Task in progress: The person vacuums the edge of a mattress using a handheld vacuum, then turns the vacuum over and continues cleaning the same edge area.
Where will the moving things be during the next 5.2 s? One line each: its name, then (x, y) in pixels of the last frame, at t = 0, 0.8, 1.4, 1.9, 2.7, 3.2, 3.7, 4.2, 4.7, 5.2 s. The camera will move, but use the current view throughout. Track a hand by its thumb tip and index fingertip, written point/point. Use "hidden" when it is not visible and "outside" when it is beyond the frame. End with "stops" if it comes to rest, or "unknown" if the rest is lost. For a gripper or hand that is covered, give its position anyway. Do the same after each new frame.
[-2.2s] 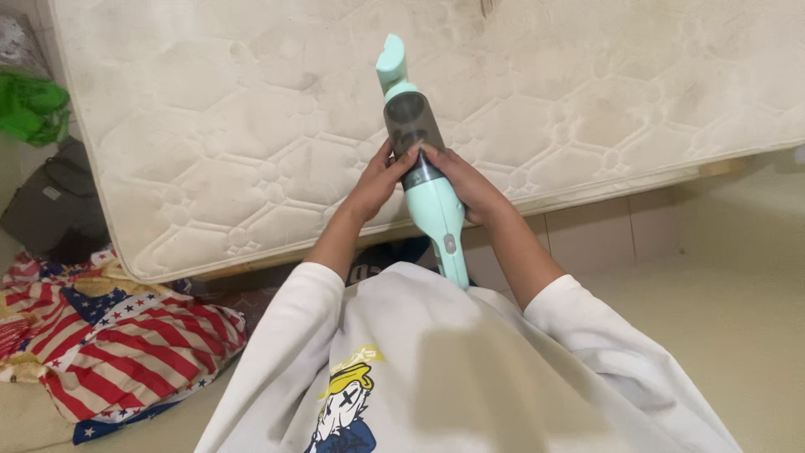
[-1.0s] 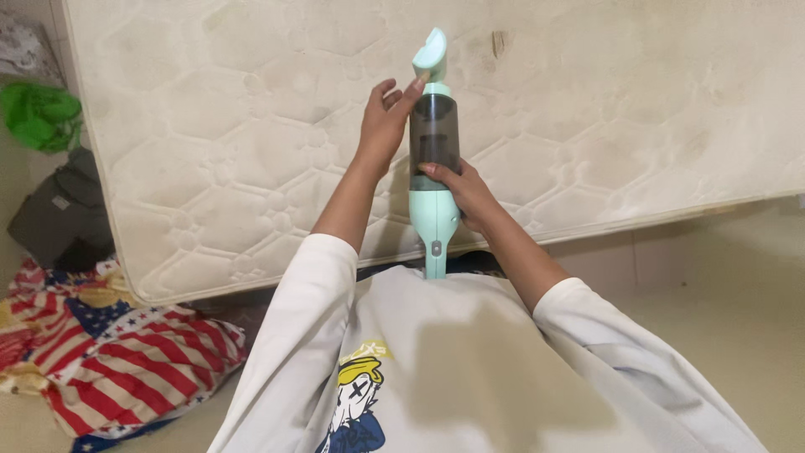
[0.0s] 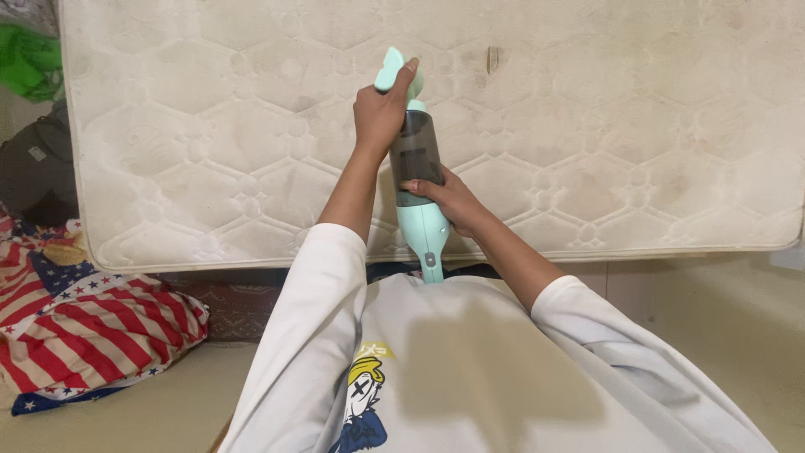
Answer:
mint green handheld vacuum: (419, 189) (408, 192) (393, 198) (393, 202) (398, 200) (389, 202) stops
left hand: (414, 63)/(410, 98) (356, 76)/(396, 78) (345, 68)/(362, 101) (347, 73)/(365, 106) (351, 79)/(355, 84) (400, 88)/(343, 90) (381, 85)/(356, 89) (376, 78)/(333, 84) (371, 89)/(346, 95) (369, 90)/(371, 94)
right hand: (410, 183)/(411, 170) (405, 189)/(400, 180) (384, 179)/(406, 153) (368, 197)/(393, 162) (372, 194)/(396, 165) (365, 196)/(388, 166) (362, 195)/(385, 167) (362, 190)/(381, 165) (358, 196)/(380, 167) (367, 197)/(383, 170)

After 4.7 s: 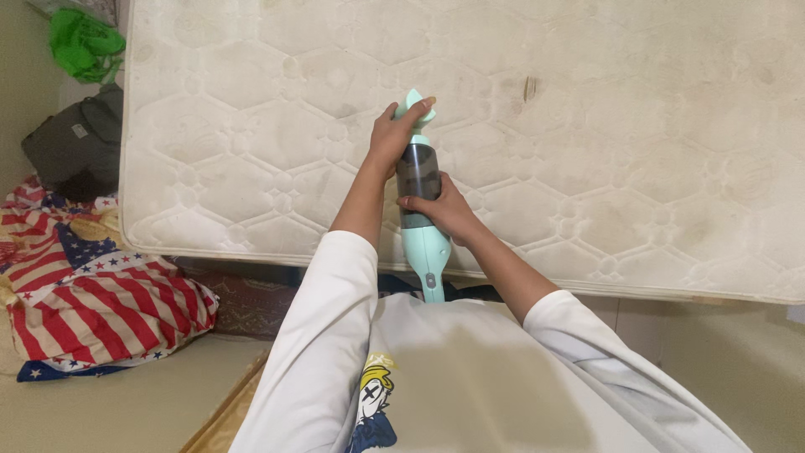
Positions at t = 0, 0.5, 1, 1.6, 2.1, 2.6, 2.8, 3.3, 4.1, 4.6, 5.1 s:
mint green handheld vacuum: (421, 211) (425, 212) (451, 201) (416, 236) (405, 251) (418, 227) (437, 219) (454, 233) (381, 339) (388, 333) (394, 338)
left hand: (427, 104)/(397, 107) (426, 105)/(422, 109) (426, 181)/(406, 172) (378, 135)/(357, 142) (355, 159)/(347, 160) (394, 248)/(396, 253) (461, 278)/(448, 289) (480, 297)/(475, 294) (415, 360)/(436, 362) (408, 349)/(429, 347) (414, 351)/(437, 348)
right hand: (401, 202)/(422, 178) (409, 204)/(424, 181) (442, 186)/(454, 175) (397, 235)/(405, 204) (386, 254)/(392, 221) (401, 219)/(413, 200) (426, 203)/(432, 190) (453, 208)/(445, 214) (439, 282)/(434, 283) (434, 306)/(435, 301) (435, 308)/(435, 303)

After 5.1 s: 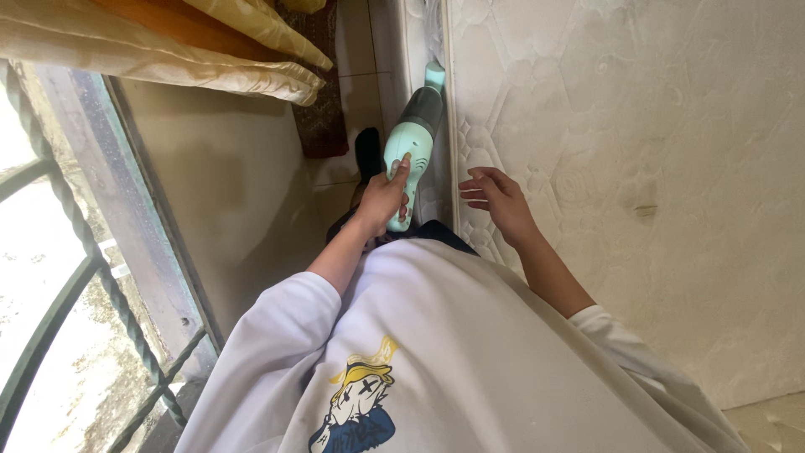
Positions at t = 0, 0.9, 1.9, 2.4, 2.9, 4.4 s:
mint green handheld vacuum: (414, 130) (413, 116) (407, 118) (406, 109) (407, 98) (410, 101)
left hand: (409, 159)/(408, 186) (406, 136)/(406, 164) (397, 136)/(396, 165) (398, 124)/(393, 155) (402, 111)/(401, 142) (403, 112)/(404, 142)
right hand: (480, 173)/(470, 171) (477, 168)/(469, 159) (473, 160)/(466, 153) (472, 153)/(463, 144) (466, 147)/(459, 138) (480, 119)/(472, 113)

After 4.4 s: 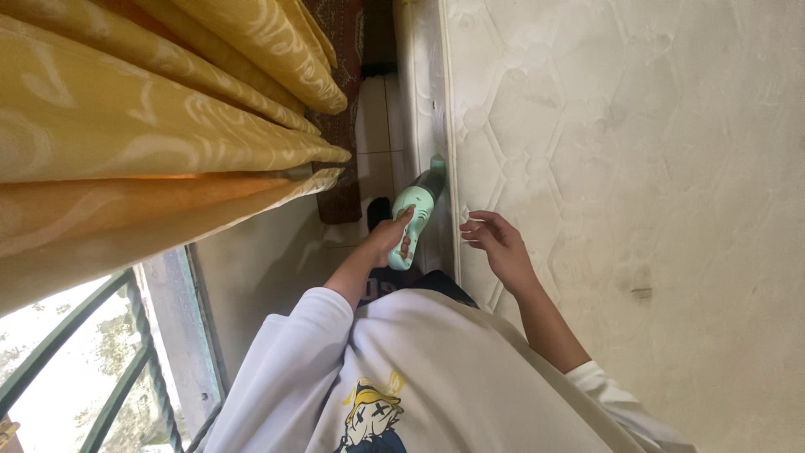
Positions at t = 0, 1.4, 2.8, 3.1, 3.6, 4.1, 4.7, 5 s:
mint green handheld vacuum: (418, 198) (412, 185) (411, 175) (412, 179) (412, 180) (414, 179) (416, 181) (418, 185)
left hand: (412, 207)/(412, 231) (409, 193)/(407, 216) (409, 184)/(409, 202) (405, 190)/(404, 214) (404, 191)/(403, 214) (407, 192)/(403, 216) (411, 192)/(409, 220) (414, 199)/(411, 226)
right hand: (476, 224)/(470, 216) (467, 235)/(462, 226) (469, 231)/(461, 223) (463, 233)/(457, 225) stops

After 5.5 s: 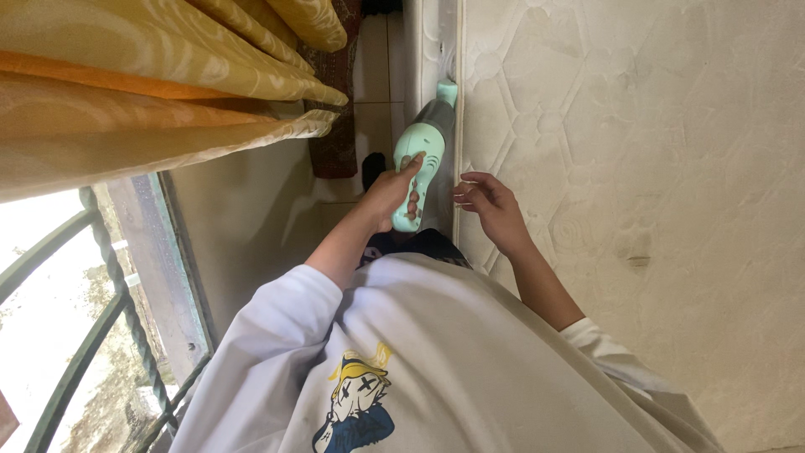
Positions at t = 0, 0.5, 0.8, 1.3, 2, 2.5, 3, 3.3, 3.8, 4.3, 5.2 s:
mint green handheld vacuum: (424, 136) (425, 132) (424, 120) (426, 119) (428, 124) (425, 113) (418, 97) (410, 97) stops
left hand: (422, 155)/(415, 185) (424, 151)/(414, 180) (426, 139)/(419, 166) (428, 135)/(420, 164) (429, 139)/(421, 167) (427, 125)/(417, 155) (409, 109)/(403, 141) (399, 112)/(390, 140) (398, 107)/(391, 134) (403, 103)/(395, 130) (406, 102)/(397, 127)
right hand: (469, 187)/(463, 177) (470, 188)/(463, 179) (468, 190)/(462, 180) (471, 192)/(464, 183) (474, 190)/(466, 181) (482, 188)/(474, 177) (466, 162)/(458, 154) (466, 163)/(459, 156) (466, 156)/(460, 150) stops

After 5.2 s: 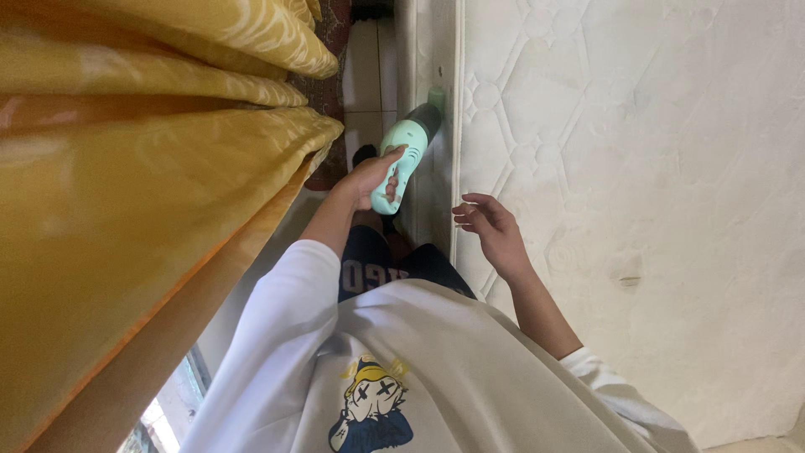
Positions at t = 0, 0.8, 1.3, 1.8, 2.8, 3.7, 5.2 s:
mint green handheld vacuum: (409, 135) (406, 122) (411, 119) (412, 118) (405, 120) (409, 120) (413, 112)
left hand: (404, 146)/(396, 171) (402, 130)/(394, 155) (410, 128)/(400, 152) (408, 130)/(397, 154) (397, 138)/(384, 161) (402, 136)/(391, 162) (409, 137)/(399, 165)
right hand: (471, 209)/(464, 199) (471, 200)/(463, 191) (471, 200)/(462, 190) (469, 196)/(459, 186) (457, 188)/(450, 176) (465, 182)/(457, 171) (462, 172)/(454, 159)

